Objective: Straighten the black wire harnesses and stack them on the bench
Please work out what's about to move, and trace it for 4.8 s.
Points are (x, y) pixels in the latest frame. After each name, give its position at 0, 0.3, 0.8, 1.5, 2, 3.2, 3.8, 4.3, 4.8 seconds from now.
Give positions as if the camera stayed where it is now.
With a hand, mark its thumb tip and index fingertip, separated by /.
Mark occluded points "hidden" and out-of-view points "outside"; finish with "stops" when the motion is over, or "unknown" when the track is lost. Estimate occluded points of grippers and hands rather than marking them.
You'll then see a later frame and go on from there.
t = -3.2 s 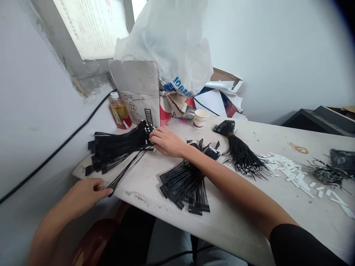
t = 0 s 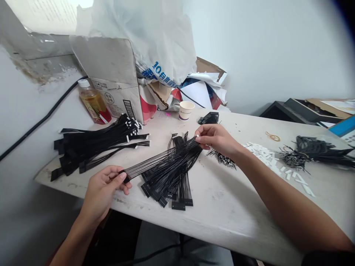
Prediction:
black wire harness: (160, 158) (162, 157) (160, 156) (160, 156) (169, 160) (171, 159) hidden hidden hidden
black wire harness: (114, 150) (114, 150) (114, 150) (114, 150) (114, 150) (114, 150) (114, 150) (116, 158) (127, 149)
left hand: (132, 173)/(125, 173) (134, 174)/(127, 172) (132, 172)/(125, 171) (132, 172)/(125, 171) (141, 178)/(138, 181) (144, 180)/(141, 180) (96, 164)/(96, 162) (92, 170)/(93, 165) (107, 171)/(108, 162)
right hand: (193, 140)/(196, 139) (193, 140)/(197, 138) (195, 139)/(193, 136) (194, 135)/(191, 136) (198, 133)/(197, 134) (200, 133)/(200, 135) (170, 142)/(167, 142) (151, 147)/(148, 148) (156, 131)/(160, 128)

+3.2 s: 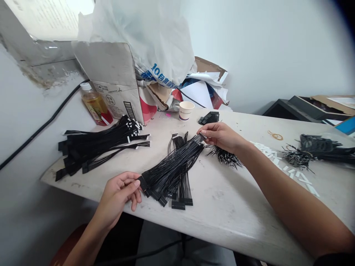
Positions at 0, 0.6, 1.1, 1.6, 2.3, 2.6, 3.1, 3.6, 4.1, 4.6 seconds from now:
black wire harness: (115, 151) (115, 151) (117, 158) (127, 150) (138, 147) (153, 158) (154, 161) (156, 161) (158, 159) (160, 158)
left hand: (144, 179)/(142, 179) (99, 165)/(98, 162) (94, 170)/(96, 165) (109, 171)/(110, 163) (109, 169)/(106, 165) (116, 170)/(115, 168) (126, 176)/(121, 171) (129, 182)/(127, 177) (128, 178)/(125, 174) (130, 181)/(131, 172)
right hand: (199, 133)/(199, 135) (170, 142)/(167, 142) (151, 147)/(148, 148) (156, 131)/(160, 129) (178, 129)/(178, 130) (191, 142)/(189, 139) (188, 140)/(183, 134) (189, 136)/(192, 135) (192, 137)/(188, 133) (193, 136)/(191, 132)

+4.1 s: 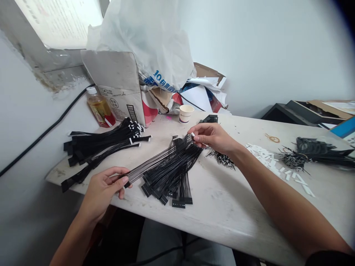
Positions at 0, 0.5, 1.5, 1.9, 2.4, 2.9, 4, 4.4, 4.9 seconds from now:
black wire harness: (160, 157) (162, 157) (169, 162) (169, 162) (169, 161) (168, 162) hidden hidden hidden
black wire harness: hidden hidden hidden hidden hidden hidden hidden (102, 148) (131, 149)
left hand: (131, 177)/(127, 173) (132, 179)/(133, 171) (139, 189)/(140, 182) (140, 187)/(139, 180) (145, 182)/(143, 176) (146, 182)/(144, 178) (75, 180)/(68, 180) (71, 173)/(57, 166) (109, 176)/(100, 167)
right hand: (191, 138)/(188, 134) (192, 137)/(191, 134) (199, 135)/(196, 133) (197, 137)/(195, 135) (192, 138)/(189, 138) (191, 140)/(189, 141) (160, 143)/(157, 144) (165, 140)/(161, 139) (163, 139)/(162, 133)

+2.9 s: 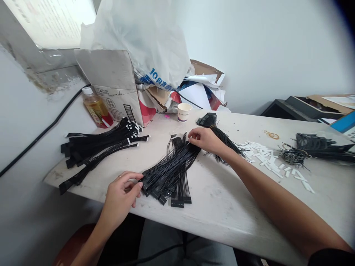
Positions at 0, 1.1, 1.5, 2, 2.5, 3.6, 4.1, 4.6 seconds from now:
black wire harness: hidden hidden (100, 150) (128, 150) (159, 158) stops
left hand: (144, 183)/(143, 178) (74, 182)/(67, 183) (68, 176)/(54, 169) (106, 178)/(98, 169) (130, 175)/(125, 176) (123, 171)/(121, 171) (131, 178)/(130, 168) (129, 180)/(130, 170)
right hand: (190, 139)/(188, 140) (158, 143)/(155, 144) (163, 139)/(159, 139) (160, 139)/(160, 133) (192, 142)/(195, 140) (189, 141)/(191, 142) (186, 141)/(188, 141) (185, 142)/(187, 141)

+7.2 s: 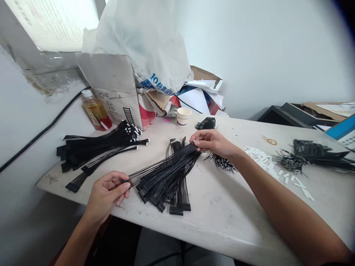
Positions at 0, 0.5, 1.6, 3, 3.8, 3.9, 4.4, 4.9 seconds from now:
black wire harness: (163, 163) (169, 168) (188, 178) (193, 175) (195, 173) (195, 175) (192, 174) (191, 175)
left hand: (132, 182)/(128, 179) (144, 208)/(143, 212) (188, 239)/(204, 234) (181, 236)/(197, 228) (187, 244)/(206, 232) (186, 241)/(205, 229) (184, 242)/(197, 233) (185, 242)/(199, 232)
right hand: (192, 143)/(191, 142) (193, 140)/(194, 139) (195, 132)/(189, 137) (195, 128)/(188, 128) (203, 120)/(199, 126) (202, 121)/(197, 126) (198, 121)/(195, 126) (199, 121)/(195, 131)

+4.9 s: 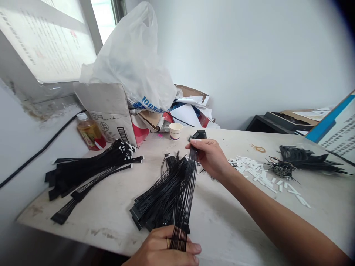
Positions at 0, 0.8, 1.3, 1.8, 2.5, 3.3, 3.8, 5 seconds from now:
black wire harness: (186, 194) (185, 191) (183, 189) (171, 187) (162, 178) (161, 177) (163, 181) (158, 184)
left hand: outside/(200, 262) (170, 251)/(187, 261) (165, 245)/(182, 255) unknown
right hand: (189, 139)/(187, 148) (192, 140)/(207, 150) (192, 143)/(192, 144) (190, 149)/(193, 149) (186, 152)/(190, 152) (186, 151)/(191, 151) (184, 149)/(190, 149) (181, 151)/(183, 151)

